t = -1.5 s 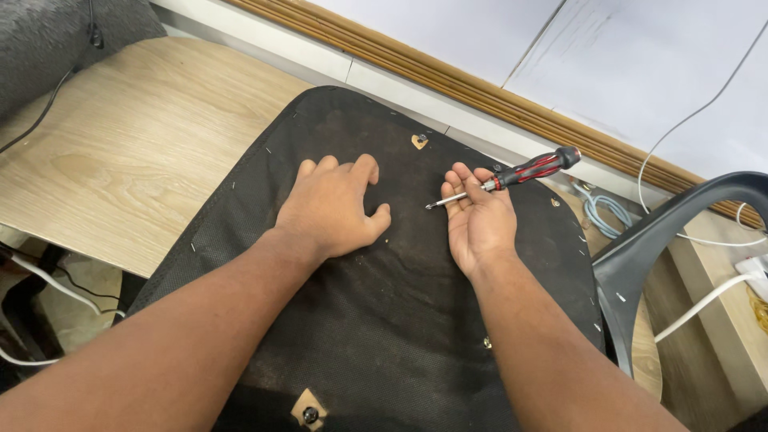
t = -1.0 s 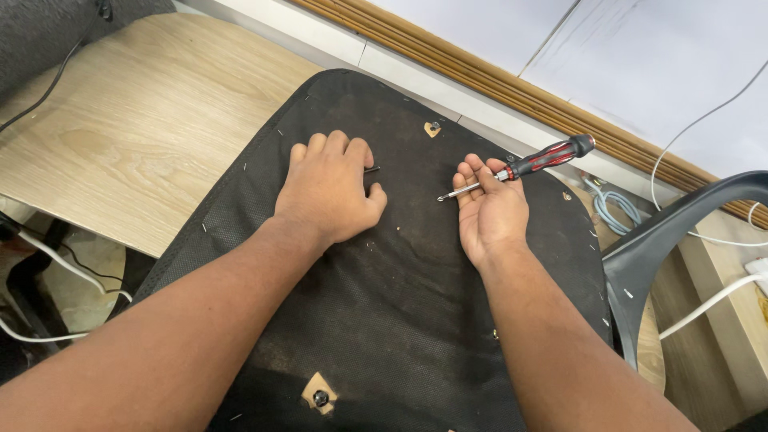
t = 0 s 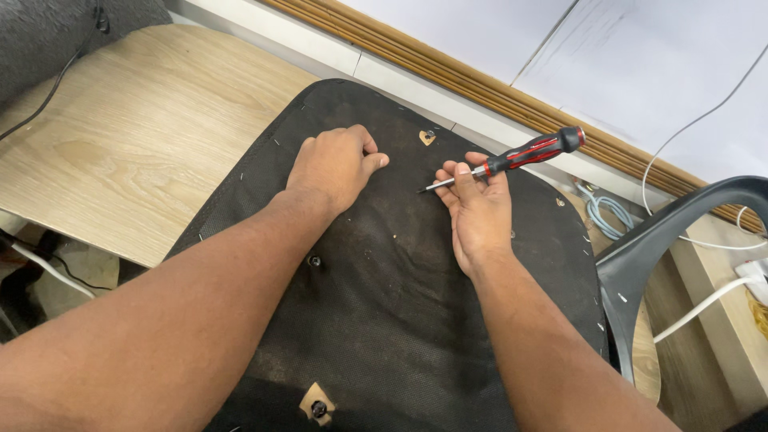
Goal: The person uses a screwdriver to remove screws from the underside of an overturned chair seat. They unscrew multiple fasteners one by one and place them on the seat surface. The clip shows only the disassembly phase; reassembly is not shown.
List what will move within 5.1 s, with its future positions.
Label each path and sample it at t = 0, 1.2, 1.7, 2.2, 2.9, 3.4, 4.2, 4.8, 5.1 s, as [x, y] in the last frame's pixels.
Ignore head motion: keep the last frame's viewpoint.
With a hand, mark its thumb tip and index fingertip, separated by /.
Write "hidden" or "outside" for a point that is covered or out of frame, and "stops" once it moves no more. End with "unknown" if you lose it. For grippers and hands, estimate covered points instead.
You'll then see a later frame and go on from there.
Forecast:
red and black screwdriver: [509, 160] [431, 93] [429, 102] [419, 94] [412, 85] [395, 83] [425, 106] [426, 103] [431, 110]
left hand: [382, 159]/[366, 157] [373, 167]/[367, 159] [376, 170]/[360, 160] [374, 165]/[359, 161] [366, 163]/[361, 160] [367, 164]/[360, 164] [374, 165]/[362, 162] stops
right hand: [463, 165]/[468, 157] [388, 122]/[393, 124] [378, 144]/[387, 149] [374, 144]/[377, 147] [385, 131]/[376, 122] [372, 140]/[371, 128] [382, 140]/[375, 135] [384, 138]/[380, 148] [383, 140]/[378, 133]

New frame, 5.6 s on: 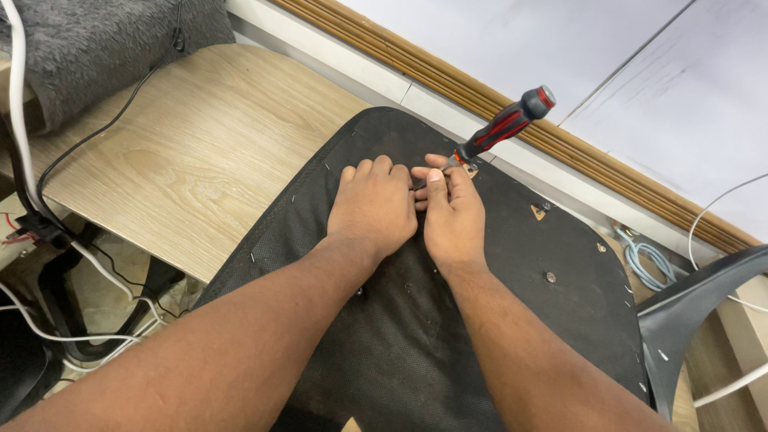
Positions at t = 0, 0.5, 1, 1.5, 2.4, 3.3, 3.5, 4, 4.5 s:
red and black screwdriver: [480, 143] [462, 138] [473, 136] [459, 127] [474, 139] [446, 119] [450, 119] [472, 132] [462, 126]
right hand: [433, 169]/[424, 161] [423, 170]/[418, 159] [429, 166]/[423, 169] [424, 166]/[420, 165] [426, 168]/[415, 158] [417, 171]/[411, 163] [415, 170]/[415, 167] [420, 172]/[422, 167] [423, 169]/[422, 163]

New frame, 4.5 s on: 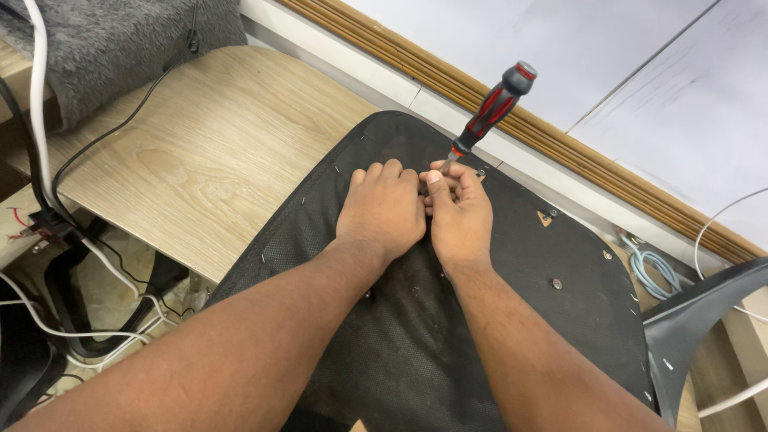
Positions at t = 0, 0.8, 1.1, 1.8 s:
red and black screwdriver: [473, 132] [487, 150] [490, 144] [485, 133]

